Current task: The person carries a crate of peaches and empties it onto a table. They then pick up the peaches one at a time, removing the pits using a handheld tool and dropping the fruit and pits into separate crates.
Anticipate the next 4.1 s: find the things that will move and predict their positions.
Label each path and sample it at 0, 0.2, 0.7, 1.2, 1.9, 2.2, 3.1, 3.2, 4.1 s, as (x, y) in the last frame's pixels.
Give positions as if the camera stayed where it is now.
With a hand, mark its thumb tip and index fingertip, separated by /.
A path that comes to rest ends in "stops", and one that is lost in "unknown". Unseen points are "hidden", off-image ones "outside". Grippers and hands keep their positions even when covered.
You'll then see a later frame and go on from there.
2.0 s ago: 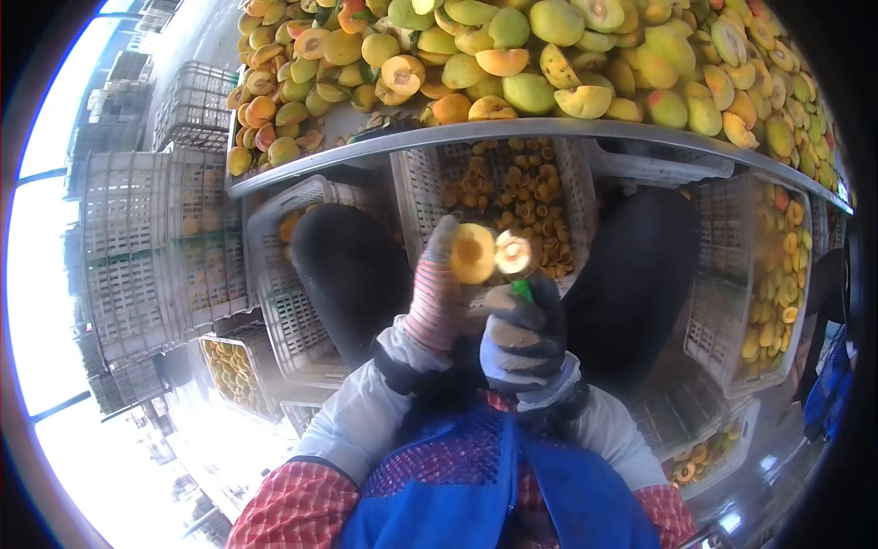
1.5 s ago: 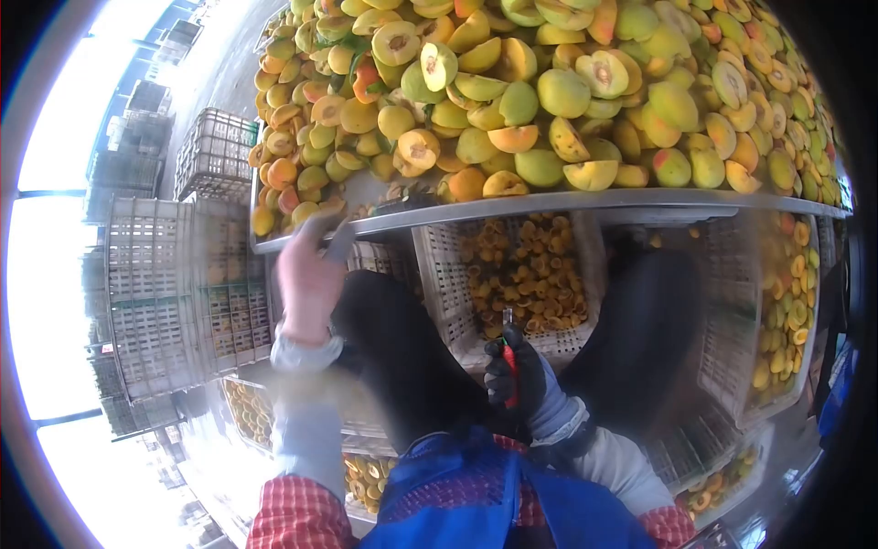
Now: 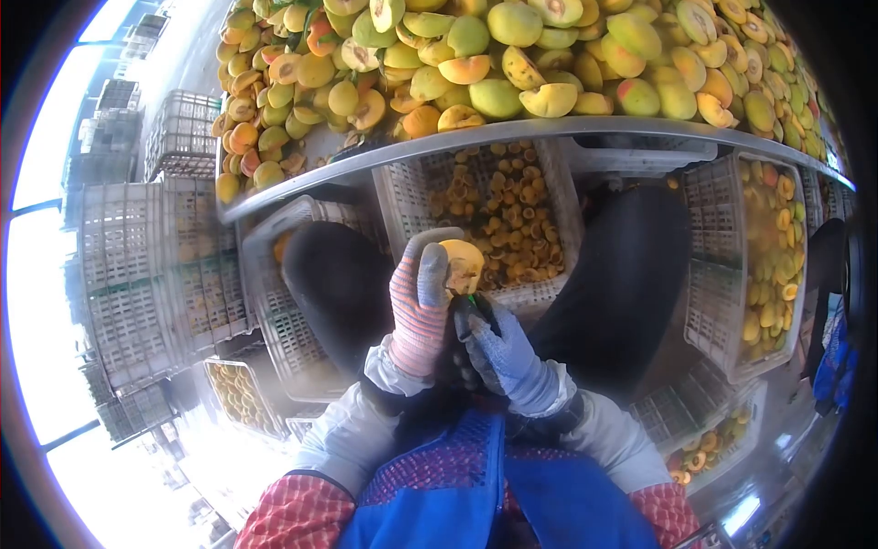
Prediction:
pitting tool with red and green handle: (471, 302) (469, 311) (479, 290) (475, 266) (474, 271) (479, 285) (479, 283) (475, 280) (493, 227)
yellow peach half: (460, 265) (462, 269) (335, 263) hidden hidden hidden hidden hidden hidden
yellow peach half: (343, 97) (343, 97) (343, 97) (337, 78) (468, 218) (480, 233) (317, 243) (266, 237) hidden
yellow peach half: (368, 108) (368, 108) (368, 108) (368, 108) (368, 108) (368, 108) (368, 108) (368, 108) (455, 227)
left hand: (435, 248)/(455, 238) (443, 249)/(463, 241) (297, 253)/(321, 238) (353, 94)/(331, 83) (441, 205)/(465, 212) (463, 220)/(481, 219) (284, 245)/(312, 227) (265, 231)/(274, 225) (456, 237)/(450, 189)
right hand: (465, 312)/(454, 321) (472, 302)/(457, 336) (491, 272)/(482, 303) (478, 252)/(460, 277) (460, 290)/(457, 266) (477, 297)/(462, 281) (487, 269)/(485, 301) (482, 265)/(477, 294) (478, 245)/(469, 236)

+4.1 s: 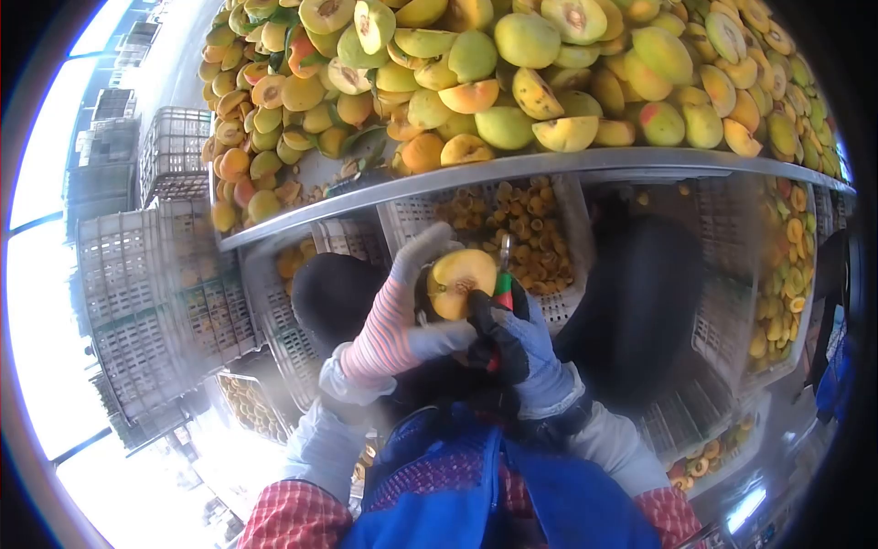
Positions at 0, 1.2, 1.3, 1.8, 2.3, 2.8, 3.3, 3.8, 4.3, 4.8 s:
pitting tool with red and green handle: (503, 283) (494, 353) (493, 349) (478, 362) (502, 325) (475, 340) (501, 321) (490, 319) (490, 274) (475, 274)
yellow peach half: (462, 283) (487, 314) (485, 313) (477, 322) (448, 320) (455, 347) (366, 350) (393, 369) hidden hidden
left hand: (465, 308)/(457, 248) (449, 293)/(499, 315) (446, 291)/(501, 316) (452, 297)/(486, 316) (404, 291)/(451, 296) (435, 313)/(474, 312) (335, 343)/(379, 332) (352, 352)/(369, 336) (265, 106)/(240, 93) (315, 113)/(289, 87)
right hand: (488, 307)/(478, 290) (506, 334)/(512, 383) (505, 331)/(511, 377) (489, 343)/(489, 389) (478, 339)/(473, 322) (461, 349)/(465, 321) (464, 341)/(470, 307) (456, 337)/(466, 314) (468, 298)/(479, 277) (466, 289)/(466, 279)

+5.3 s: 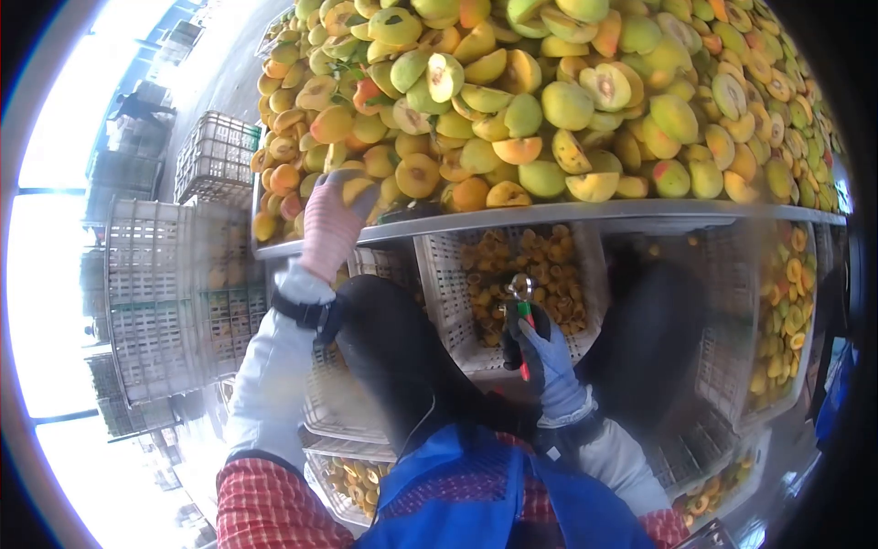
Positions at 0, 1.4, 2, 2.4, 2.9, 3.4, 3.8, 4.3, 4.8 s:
pitting tool with red and green handle: (523, 310) (493, 362) (499, 377) (506, 364) (504, 330) (512, 303) (538, 306) (570, 299) (571, 291)
yellow peach half: (357, 191) (484, 335) (492, 340) (477, 338) hidden hidden hidden hidden hidden
orange peach half: (332, 125) (332, 125) (332, 125) (332, 125) (332, 125) (479, 229) hidden hidden hidden
left hand: (378, 198)/(366, 177) (463, 324)/(477, 314) (486, 322)/(496, 313) (458, 318)/(482, 324) (339, 224)/(317, 222) (425, 255)/(424, 240) (500, 252)/(499, 249) (517, 266)/(509, 264) (521, 267)/(514, 258)
right hand: (513, 327)/(511, 313) (487, 380)/(478, 371) (507, 363)/(501, 396) (519, 351)/(517, 385) (514, 320)/(496, 342) (522, 295)/(489, 307) (542, 306)/(531, 313) (563, 301)/(549, 298) (557, 294)/(556, 285)

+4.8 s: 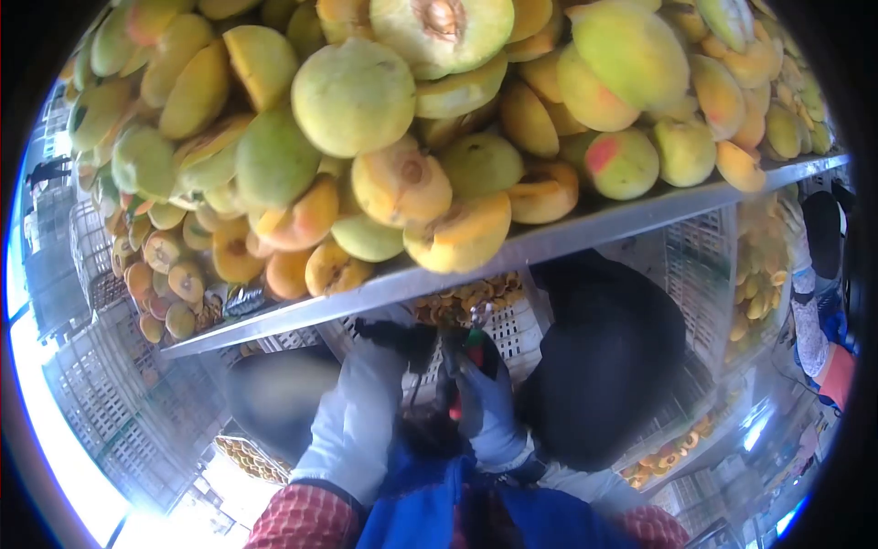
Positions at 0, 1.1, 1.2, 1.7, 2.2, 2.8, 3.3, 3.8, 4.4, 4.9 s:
pitting tool with red and green handle: (475, 339) (392, 465) (394, 473) (394, 474) (401, 479) (398, 507) (392, 518) (397, 473) (387, 428) (395, 460)
orange peach half: hidden (368, 438) (364, 445) (362, 460) (373, 467) (393, 452) (391, 465) hidden hidden hidden
yellow peach half: (237, 250) (237, 250) (237, 250) (237, 250) (237, 250) (237, 250) (237, 250) (237, 250) (271, 367) (368, 439)
left hand: (421, 269)/(411, 258) (350, 460)/(366, 427) (338, 464)/(358, 426) (318, 469)/(344, 443) (339, 474)/(357, 449) (364, 459)/(390, 435) (353, 467)/(393, 455) (201, 403)/(190, 395) (263, 387)/(225, 353) (325, 467)/(341, 423)
right hand: (454, 355)/(455, 329) (384, 463)/(390, 459) (377, 478)/(383, 471) (385, 491)/(399, 467) (394, 493)/(397, 488) (406, 491)/(406, 527) (399, 504)/(407, 536) (406, 454)/(400, 497) (394, 448)/(379, 433) (386, 481)/(388, 453)

